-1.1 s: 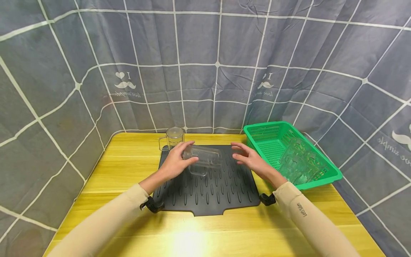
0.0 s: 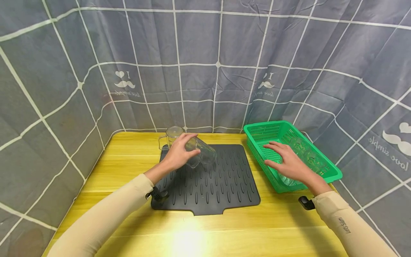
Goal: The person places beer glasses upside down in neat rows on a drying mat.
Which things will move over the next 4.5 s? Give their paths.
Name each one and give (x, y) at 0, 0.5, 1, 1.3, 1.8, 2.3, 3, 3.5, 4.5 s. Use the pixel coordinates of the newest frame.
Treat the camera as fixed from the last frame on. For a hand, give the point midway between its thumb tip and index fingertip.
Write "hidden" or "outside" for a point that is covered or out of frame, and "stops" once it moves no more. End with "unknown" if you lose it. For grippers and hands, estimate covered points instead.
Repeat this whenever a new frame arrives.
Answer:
clear glass beer mug: (201, 152) (203, 150) (204, 148) (206, 147) stops
left hand: (197, 142) (201, 141) (204, 139) (207, 137) (209, 132) stops
right hand: (262, 154) (273, 159) stops

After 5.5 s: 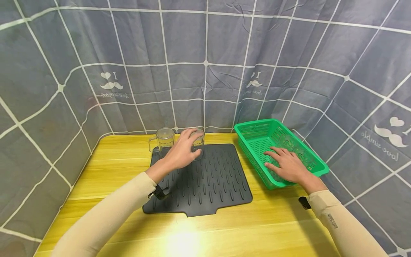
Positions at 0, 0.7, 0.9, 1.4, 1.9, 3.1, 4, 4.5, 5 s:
clear glass beer mug: (279, 168) (279, 168) (279, 168) (279, 168) (279, 168) (276, 161) (271, 146) (264, 138) (252, 141)
left hand: (200, 142) (193, 163) (190, 168) (185, 179) (184, 186) (184, 192) stops
right hand: (264, 159) (266, 161) (266, 162) (267, 163) (269, 161) (268, 155) (270, 138) (266, 130) (257, 132)

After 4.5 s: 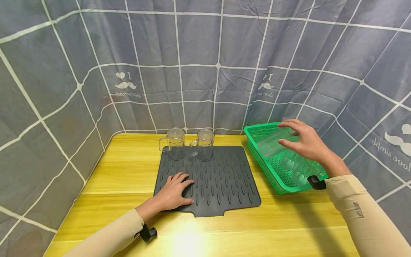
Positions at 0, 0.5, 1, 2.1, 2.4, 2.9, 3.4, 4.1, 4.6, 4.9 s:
clear glass beer mug: (275, 142) (263, 145) (252, 149) (237, 158) (233, 161) (227, 165) (224, 167) (223, 168) (219, 168) (216, 168)
left hand: (192, 191) (192, 191) (192, 191) (194, 184) (198, 179) (206, 168) (210, 168) (210, 169) (207, 169) (205, 168)
right hand: (277, 134) (268, 135) (260, 138) (245, 147) (242, 150) (236, 155) (232, 157) (231, 159) (237, 156) (247, 150)

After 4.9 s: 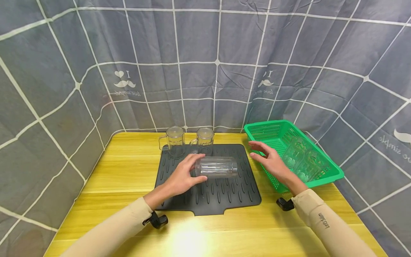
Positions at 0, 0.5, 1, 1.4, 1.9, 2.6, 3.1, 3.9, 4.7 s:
clear glass beer mug: (216, 167) (213, 166) (213, 167) (215, 166) (222, 157) (228, 149) (232, 146) stops
left hand: (204, 167) (202, 165) (204, 165) (207, 163) (218, 152) (227, 143) (233, 138) (239, 137) (237, 135)
right hand: (247, 148) (263, 139) (270, 141) (272, 142) (276, 141) (282, 138) (286, 136) stops

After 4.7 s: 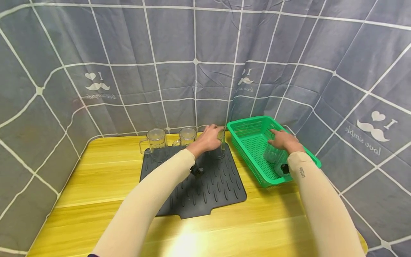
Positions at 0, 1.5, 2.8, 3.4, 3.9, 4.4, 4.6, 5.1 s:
clear glass beer mug: (275, 150) (275, 150) (275, 150) (274, 150) (273, 150) (271, 149) (269, 148) (266, 143)
left hand: (219, 134) (221, 139) (201, 178) (189, 189) (188, 194) (188, 195) unknown

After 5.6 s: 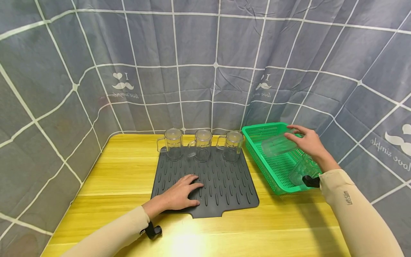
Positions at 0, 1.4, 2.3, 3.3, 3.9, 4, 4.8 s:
clear glass beer mug: (280, 144) (252, 149) (232, 162) (218, 170) (210, 171) (209, 172) (191, 173)
left hand: (200, 194) (198, 183) (203, 173) (204, 171) (197, 171) (195, 170) (183, 170)
right hand: (284, 130) (260, 136) (241, 150) (228, 158) (222, 160) (221, 161) (231, 164)

